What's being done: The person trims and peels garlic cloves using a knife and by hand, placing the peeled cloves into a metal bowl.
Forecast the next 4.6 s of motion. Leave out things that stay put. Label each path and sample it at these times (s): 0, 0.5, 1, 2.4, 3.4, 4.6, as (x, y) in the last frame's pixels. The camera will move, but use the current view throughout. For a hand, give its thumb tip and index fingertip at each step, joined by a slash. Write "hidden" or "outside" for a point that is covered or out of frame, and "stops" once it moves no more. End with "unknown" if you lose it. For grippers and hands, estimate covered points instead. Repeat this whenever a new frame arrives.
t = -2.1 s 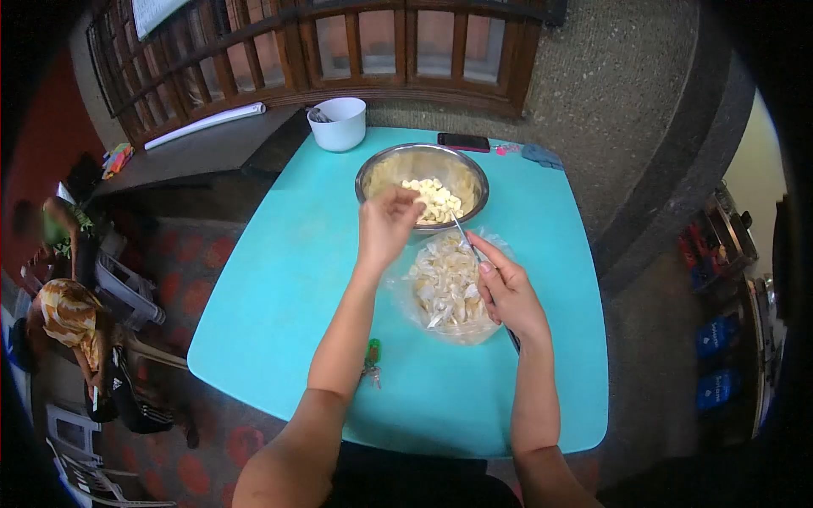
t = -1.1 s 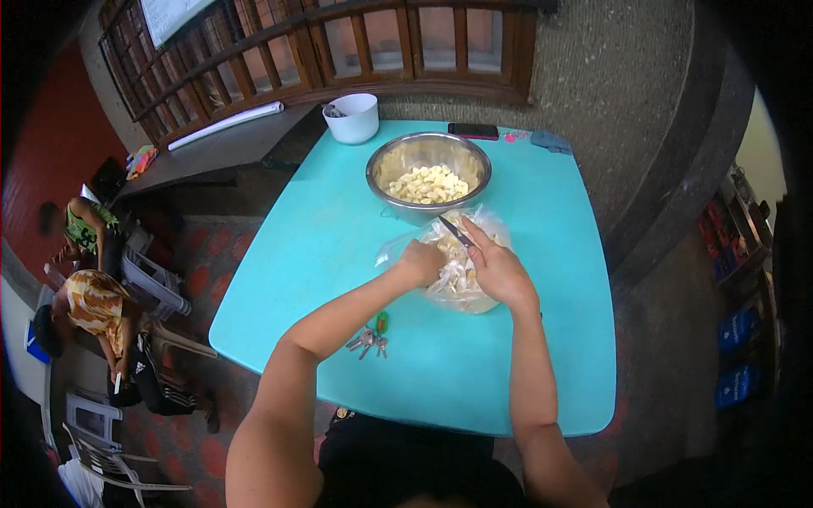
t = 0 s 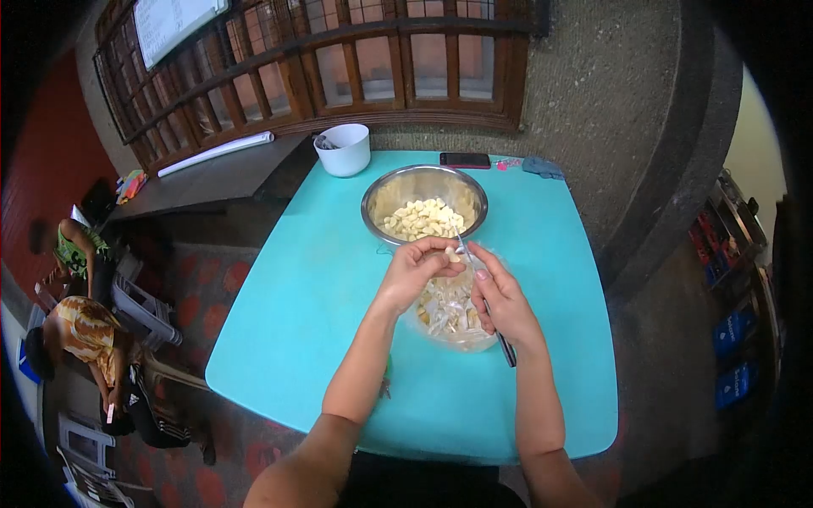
black-handled knife: (485, 298) (474, 286) (471, 286) (466, 288) (470, 296) (475, 283)
garlic clove: (453, 255) (449, 248) (446, 252) (443, 241) (441, 247) (447, 243)

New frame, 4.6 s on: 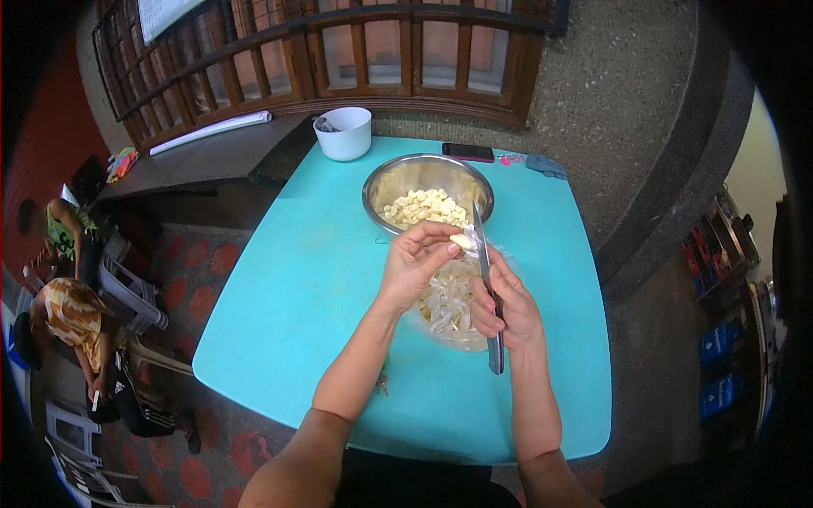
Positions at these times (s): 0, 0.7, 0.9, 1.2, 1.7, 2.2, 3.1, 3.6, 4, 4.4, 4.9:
black-handled knife: (488, 284) (485, 287) (496, 284) (480, 296) (488, 303) (495, 295) (480, 280) (471, 278) (480, 282) stops
garlic clove: (461, 240) (458, 243) (446, 239) (411, 218) hidden hidden hidden hidden hidden hidden hidden
garlic clove: hidden hidden hidden hidden hidden hidden (457, 256) (453, 262) (467, 261) (474, 253) (457, 245)
left hand: (456, 247)/(456, 232) (455, 252)/(450, 240) (445, 245)/(439, 229) (410, 223)/(405, 213) (429, 241)/(432, 238) (429, 300)/(429, 297) (458, 256)/(460, 246) (454, 263)/(448, 259) (471, 266)/(464, 261) (471, 259)/(470, 246) (455, 248)/(456, 238)
right hand: (498, 267)/(478, 242) (491, 271)/(474, 244) (496, 268)/(483, 242) (481, 294)/(474, 269) (485, 303)/(479, 281) (492, 295)/(490, 278) (473, 282)/(472, 248) (470, 282)/(465, 259) (477, 270)/(474, 264) (499, 261)/(487, 258) (489, 265)/(480, 257)

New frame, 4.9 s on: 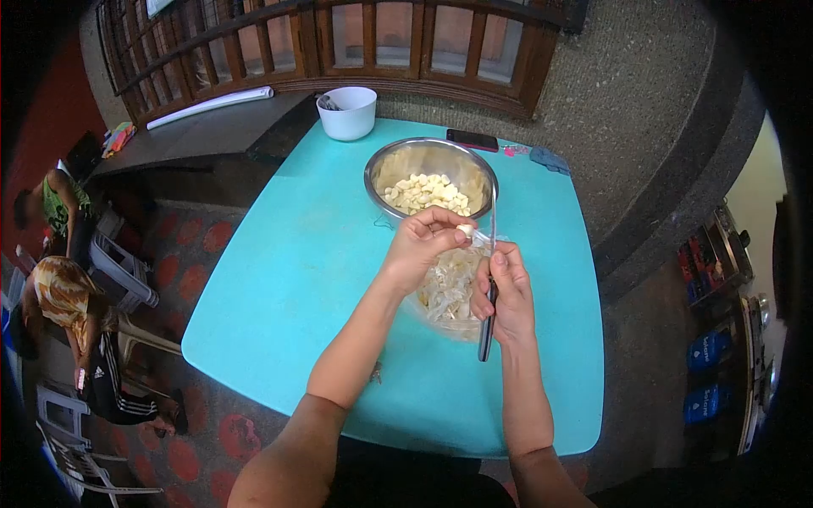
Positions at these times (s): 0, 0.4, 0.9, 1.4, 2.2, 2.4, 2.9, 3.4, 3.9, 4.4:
black-handled knife: (492, 269) (485, 283) (488, 278) (489, 276) (486, 282) (498, 275) (485, 285) (491, 278) (487, 282) (491, 277)
left hand: (463, 234)/(465, 224) (465, 240)/(468, 228) (474, 248)/(473, 228) (461, 231)/(468, 217) (466, 237)/(471, 223) (457, 227)/(463, 213) (463, 236)/(463, 226) (464, 233)/(467, 219) (459, 236)/(459, 222) (465, 241)/(462, 232)
right hand: (498, 254)/(489, 246) (480, 265)/(477, 235) (489, 260)/(480, 239) (492, 261)/(482, 233) (487, 261)/(475, 235) (498, 256)/(489, 230) (481, 267)/(475, 235) (500, 259)/(480, 232) (484, 265)/(474, 237) (503, 257)/(482, 232)

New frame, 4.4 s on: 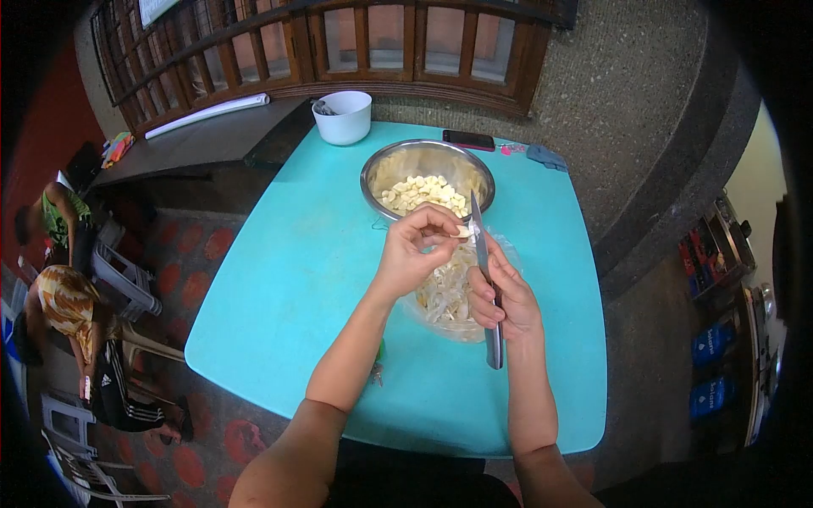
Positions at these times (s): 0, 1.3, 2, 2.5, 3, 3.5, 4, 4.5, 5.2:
garlic clove: (462, 231) (451, 239) (455, 240) (442, 233) (454, 243) (440, 226) hidden hidden hidden
left hand: (459, 242)/(456, 233) (454, 249)/(447, 220) (455, 248)/(449, 212) (440, 242)/(438, 214) (454, 252)/(447, 215) (437, 237)/(430, 207) (431, 234)/(433, 226) (432, 278)/(431, 277) (436, 276)/(440, 271)
right hand: (497, 257)/(476, 232) (478, 274)/(466, 245) (486, 265)/(470, 244) (484, 272)/(476, 246) (482, 271)/(466, 247) (489, 267)/(473, 248) (499, 277)/(492, 259) stops

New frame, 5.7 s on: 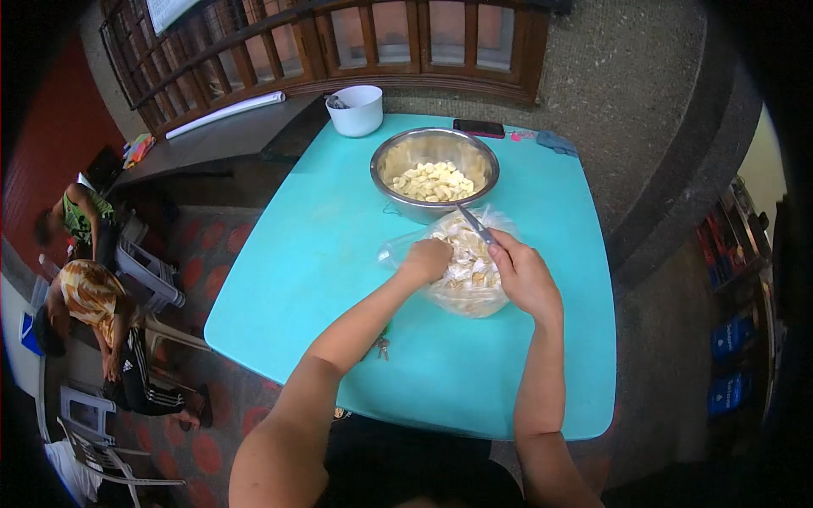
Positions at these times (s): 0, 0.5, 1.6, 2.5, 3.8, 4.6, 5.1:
black-handled knife: (493, 245) (497, 246) (495, 248) (499, 244) (476, 241) (469, 240) (478, 241)
left hand: (434, 266)/(439, 258) (441, 255)/(444, 240) (463, 232)/(469, 217) (463, 233)/(469, 236) (461, 224)/(467, 211) (451, 215)/(453, 216) (464, 227)/(463, 224)
right hand: (496, 246)/(490, 233) (497, 247)/(494, 228) (474, 240)/(477, 234) (468, 246)/(472, 246) (470, 238)/(470, 219) (467, 240)/(465, 226) (480, 229)/(480, 235)

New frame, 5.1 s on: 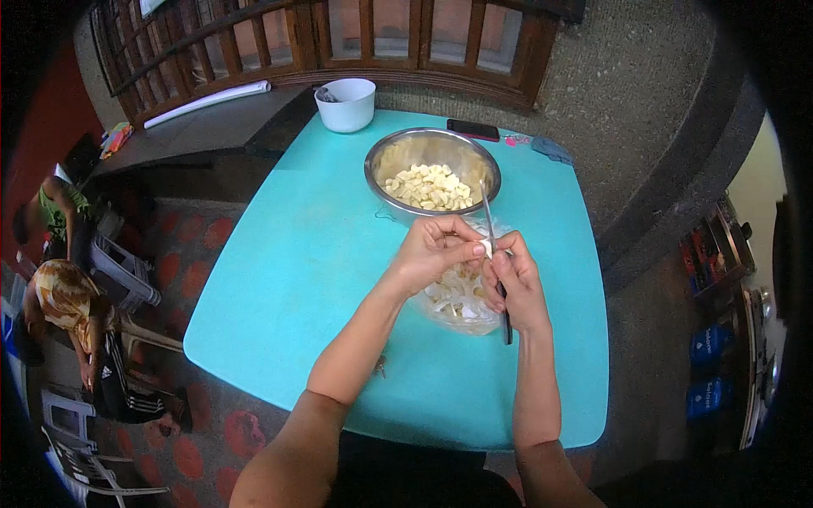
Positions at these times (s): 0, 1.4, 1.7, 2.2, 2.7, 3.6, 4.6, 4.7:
black-handled knife: (495, 263) (499, 267) (499, 269) (502, 269) (499, 271) (506, 268) (513, 267) (513, 270)
garlic clove: (485, 248) (476, 235) (477, 235) (477, 236) (474, 235) (472, 232) (491, 255) (493, 255)
left hand: (481, 247)/(479, 243) (475, 237)/(481, 225) (477, 238)/(481, 226) (476, 239)/(483, 228) (475, 241)/(477, 228) (476, 242)/(473, 225) (487, 260)/(486, 254) (488, 261)/(488, 251)
right hand: (499, 251)/(497, 256) (498, 256)/(487, 237) (500, 256)/(485, 241) (507, 255)/(487, 242) (501, 259)/(486, 242) (508, 253)/(492, 236) (506, 246)/(503, 258) (509, 243)/(505, 257)

